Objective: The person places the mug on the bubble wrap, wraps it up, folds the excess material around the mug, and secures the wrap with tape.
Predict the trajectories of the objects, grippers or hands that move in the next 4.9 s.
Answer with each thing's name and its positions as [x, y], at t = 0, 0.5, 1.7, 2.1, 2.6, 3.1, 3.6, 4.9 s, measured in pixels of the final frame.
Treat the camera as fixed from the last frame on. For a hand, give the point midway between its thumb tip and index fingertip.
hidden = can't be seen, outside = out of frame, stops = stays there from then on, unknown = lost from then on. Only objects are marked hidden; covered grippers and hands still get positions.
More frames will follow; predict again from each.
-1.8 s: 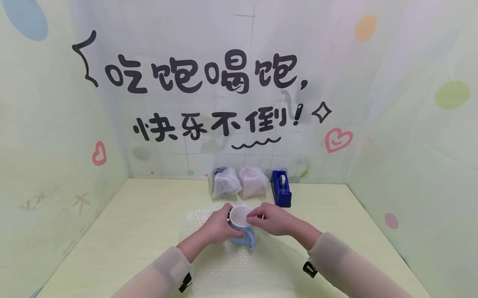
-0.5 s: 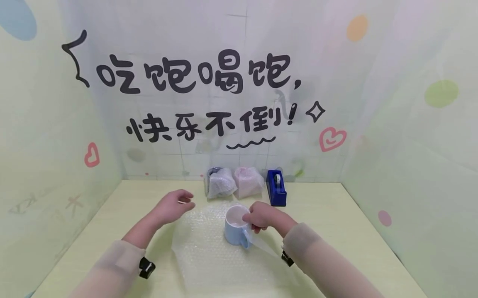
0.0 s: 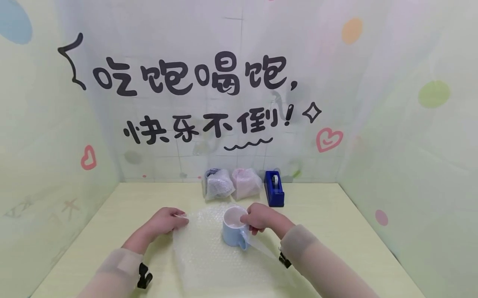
bubble wrap sheet: [226, 252] [233, 256] [236, 252] [241, 251] [246, 248] [247, 247] [247, 247] [242, 232]
left hand: [181, 217] [211, 210] [221, 226] [225, 228] [230, 229] [230, 229] [230, 229] [224, 229]
right hand: [239, 224] [239, 224] [238, 223] [241, 220] [239, 215] [242, 214] [244, 273] [233, 217]

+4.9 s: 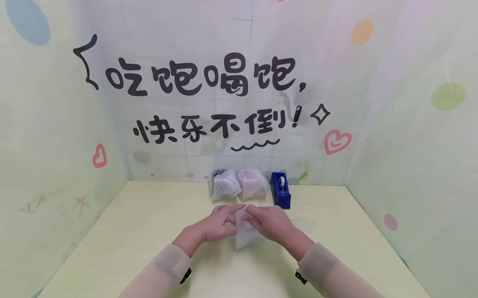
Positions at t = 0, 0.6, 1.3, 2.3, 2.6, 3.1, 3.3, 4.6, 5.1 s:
left hand: [231, 229] [233, 213] [234, 225] [238, 231] [236, 233] [239, 232] [239, 231] [234, 219] [232, 218]
right hand: [240, 218] [240, 208] [237, 227] [237, 229] [243, 229] [243, 229] [243, 230] [249, 222] [244, 227]

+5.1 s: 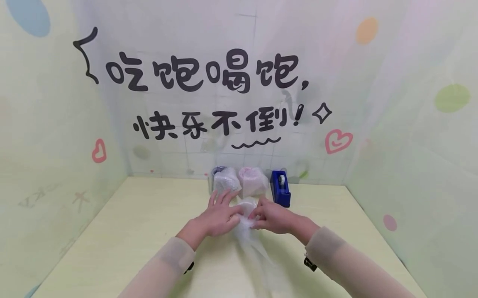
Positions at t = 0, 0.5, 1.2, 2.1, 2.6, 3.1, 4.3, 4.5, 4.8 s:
bubble wrap sheet: [249, 237] [249, 237] [248, 239] [249, 240] [245, 230] stops
left hand: [232, 216] [233, 215] [238, 220] [238, 221] [236, 220] [238, 220] [238, 217] [239, 220] [240, 223]
right hand: [244, 225] [243, 225] [242, 225] [246, 267] [241, 221] [243, 215] [238, 226] stops

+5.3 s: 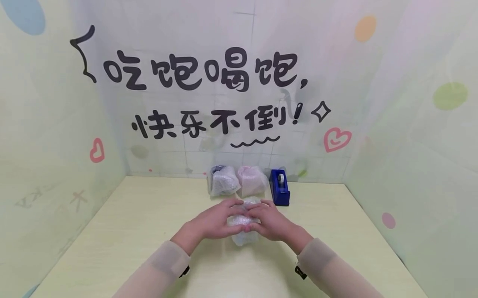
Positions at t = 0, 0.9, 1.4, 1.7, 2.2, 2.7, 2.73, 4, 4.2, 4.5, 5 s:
right hand: [238, 223] [238, 224] [239, 223] [239, 224] [238, 223] [240, 224] [241, 221] [276, 191] [275, 188] [277, 185] [276, 192]

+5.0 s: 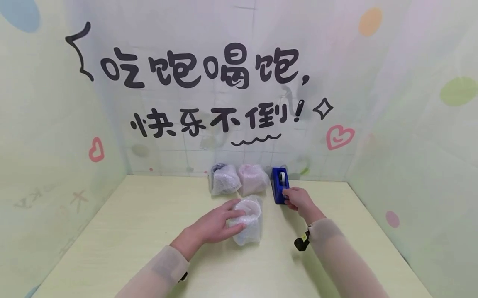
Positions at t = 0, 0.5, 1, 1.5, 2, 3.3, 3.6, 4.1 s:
strip of clear tape: [285, 186] [285, 190] [283, 202] [283, 208] [283, 195] [283, 201] [278, 202] [254, 205]
right hand: [278, 191] [280, 201] [275, 216] [280, 224] [277, 197] [276, 204] [272, 199] [250, 201]

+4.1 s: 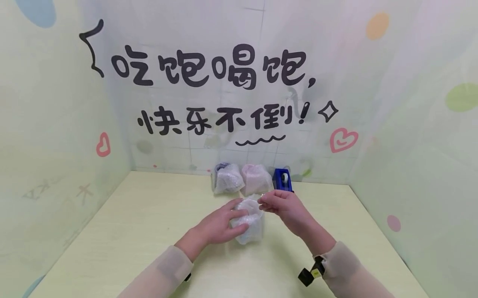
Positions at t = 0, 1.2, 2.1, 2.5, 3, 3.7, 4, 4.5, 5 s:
strip of clear tape: [258, 204] [251, 202] [249, 205] [249, 206] [248, 207] [248, 208] [248, 207] hidden hidden
left hand: [241, 219] [246, 217] [245, 216] [245, 216] [247, 215] [247, 217] [248, 215] [234, 195] [228, 208]
right hand: [255, 200] [244, 189] [241, 196] [241, 197] [240, 202] [240, 200] [242, 197] [241, 226] [258, 224]

